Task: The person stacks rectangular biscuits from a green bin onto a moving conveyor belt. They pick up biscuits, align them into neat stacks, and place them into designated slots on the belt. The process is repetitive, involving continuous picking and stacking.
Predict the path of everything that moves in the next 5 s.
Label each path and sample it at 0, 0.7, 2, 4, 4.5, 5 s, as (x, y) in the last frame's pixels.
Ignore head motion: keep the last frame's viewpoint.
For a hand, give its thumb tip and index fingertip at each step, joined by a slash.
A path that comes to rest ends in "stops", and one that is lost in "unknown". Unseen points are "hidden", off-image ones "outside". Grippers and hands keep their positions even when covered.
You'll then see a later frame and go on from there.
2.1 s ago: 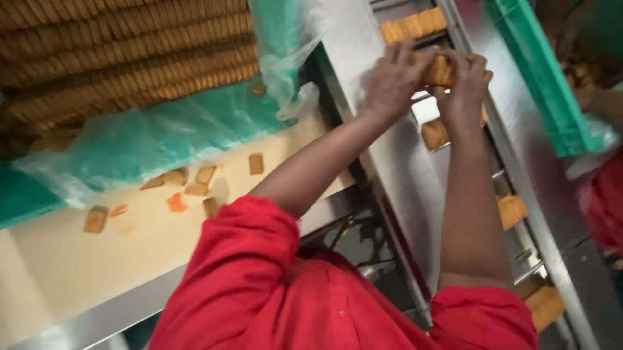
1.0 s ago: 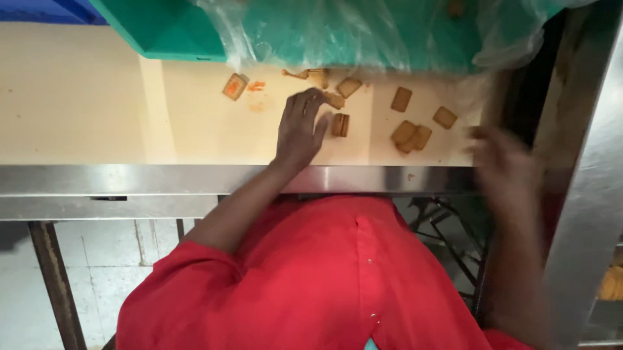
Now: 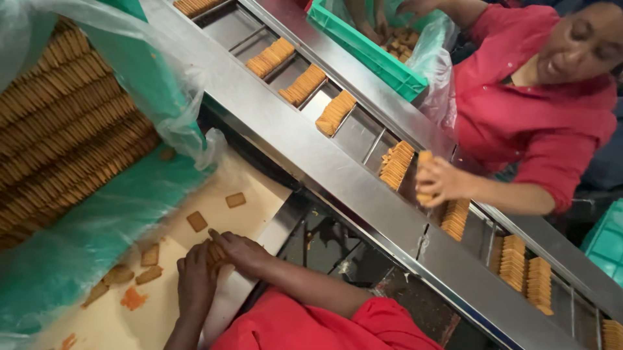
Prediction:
small bunch of biscuits: (216, 253) (238, 227) (236, 227) (191, 268) (203, 267) (203, 267)
left hand: (219, 265)/(205, 241) (20, 308)/outside outside (0, 308)/outside outside outside
right hand: (226, 258)/(213, 235) (229, 235)/(234, 233) (223, 239)/(228, 236) (207, 278)/(198, 243) (120, 281)/(92, 261) outside

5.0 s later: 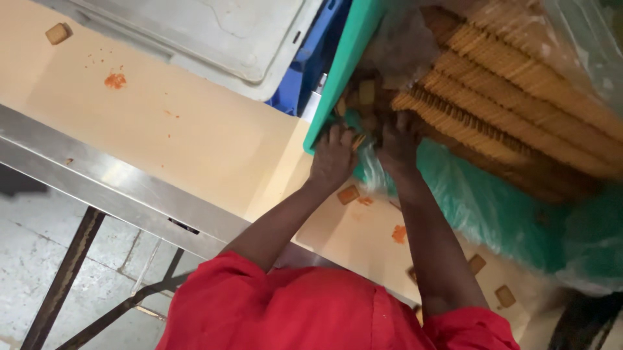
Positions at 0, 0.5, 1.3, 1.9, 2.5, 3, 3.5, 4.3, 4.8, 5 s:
stack of rectangular biscuits: (354, 142) (346, 150) (348, 154) (350, 219) (340, 230) (331, 241) (332, 244) (362, 253) (384, 255) (383, 256)
left hand: (352, 154)/(350, 134) (345, 162)/(346, 135) (350, 164)/(343, 133) (340, 230)/(352, 218) (344, 238)/(348, 219) (334, 247)/(327, 225) (337, 250)/(334, 232) (363, 265)/(372, 243) (383, 259)/(388, 238) (372, 268)/(384, 236)
right hand: (373, 140)/(384, 114) (356, 124)/(364, 108) (354, 134)/(356, 115) (366, 228)/(362, 217) (397, 262)/(397, 240) (378, 266)/(373, 256) (376, 276)/(377, 261) (377, 238)/(372, 222) (388, 263)/(396, 243) (385, 274)/(397, 244)

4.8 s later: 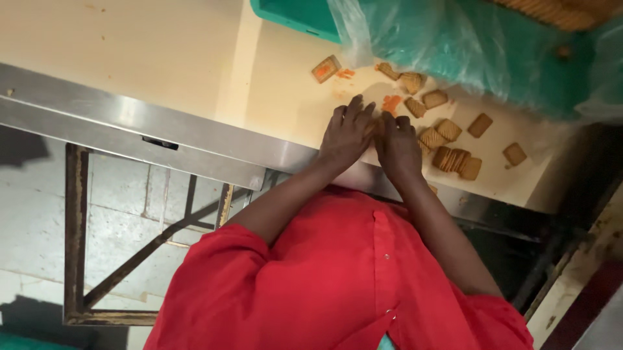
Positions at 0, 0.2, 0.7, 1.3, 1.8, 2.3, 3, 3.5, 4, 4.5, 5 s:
stack of rectangular biscuits: (373, 129) (373, 132) (363, 128) (406, 133) (433, 146) (432, 143) (502, 166) outside outside outside outside
left hand: (372, 135)/(374, 107) (362, 148)/(371, 109) (378, 145)/(383, 127) (405, 153)/(422, 120) (411, 154)/(430, 124) (404, 146)/(426, 120) (453, 158)/(492, 138) outside outside outside outside
right hand: (378, 138)/(385, 112) (376, 151)/(386, 114) (399, 151)/(414, 124) (420, 145)/(429, 129) (433, 173)/(455, 142) (428, 167)/(458, 138) (487, 184)/(536, 165) outside outside outside outside

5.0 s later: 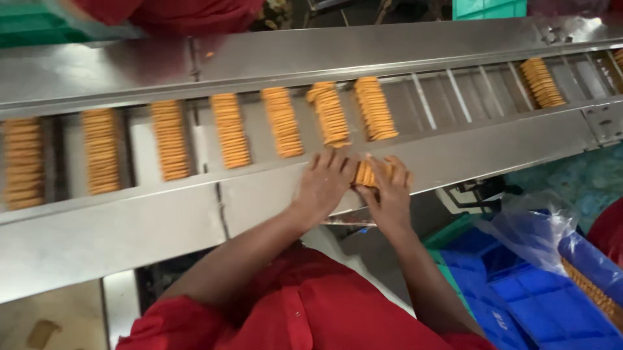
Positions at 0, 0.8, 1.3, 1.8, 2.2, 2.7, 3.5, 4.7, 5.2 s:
stack of rectangular biscuits: (369, 174) (383, 118) (366, 112) (341, 110) (253, 162) hidden hidden hidden hidden
left hand: (343, 180)/(352, 156) (372, 116)/(388, 99) (365, 142)/(364, 123) (334, 136)/(331, 124) (255, 231)/(248, 224) outside outside outside outside
right hand: (357, 188)/(369, 157) (382, 143)/(399, 127) (393, 152)/(398, 137) (361, 141)/(360, 138) (289, 186)/(281, 172) outside outside outside outside

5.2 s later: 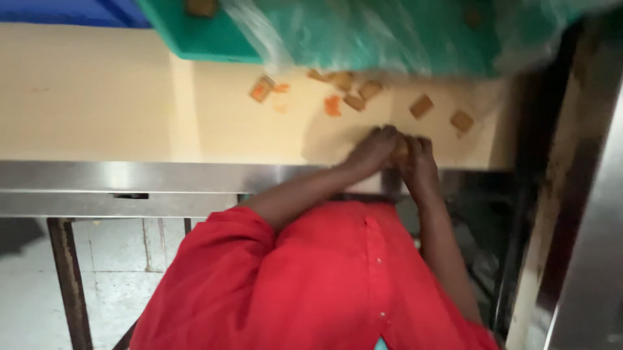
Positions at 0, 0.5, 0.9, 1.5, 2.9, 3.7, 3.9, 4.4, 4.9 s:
small bunch of biscuits: (400, 148) (408, 144) (418, 144) stops
stack of rectangular biscuits: hidden hidden outside outside (339, 121) outside outside outside outside
left hand: (396, 158)/(401, 141) (327, 42)/(324, 18) outside outside (321, 136)/(334, 104) outside outside (546, 126)/(559, 107) outside
right hand: (401, 158)/(407, 133) (396, 150)/(407, 134) (399, 73)/(414, 45) outside (352, 123)/(353, 97) outside outside outside (384, 6)/outside

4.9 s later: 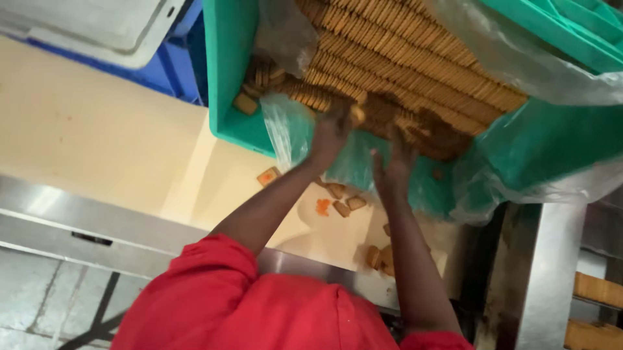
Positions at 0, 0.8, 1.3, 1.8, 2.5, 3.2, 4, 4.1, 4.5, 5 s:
stack of rectangular biscuits: (378, 115) (381, 111) (527, 204) (551, 334) outside outside outside outside outside hidden
stack of rectangular biscuits: hidden hidden hidden hidden hidden (451, 171) (428, 128) (427, 127) (411, 150) (339, 205)
left hand: (347, 120)/(349, 108) (350, 115)/(369, 102) (489, 203)/(520, 178) (526, 333)/(555, 313) outside (483, 262)/(489, 246) (402, 139)/(414, 117) (404, 135)/(417, 115) (384, 160)/(393, 143) (326, 225)/(325, 192)
right hand: (376, 149)/(394, 126) (389, 124)/(399, 107) (525, 227)/(556, 211) (530, 343)/(562, 326) outside (504, 280)/(519, 262) (432, 143)/(456, 127) (435, 140)/(449, 125) (414, 174)/(426, 160) (344, 228)/(351, 199)

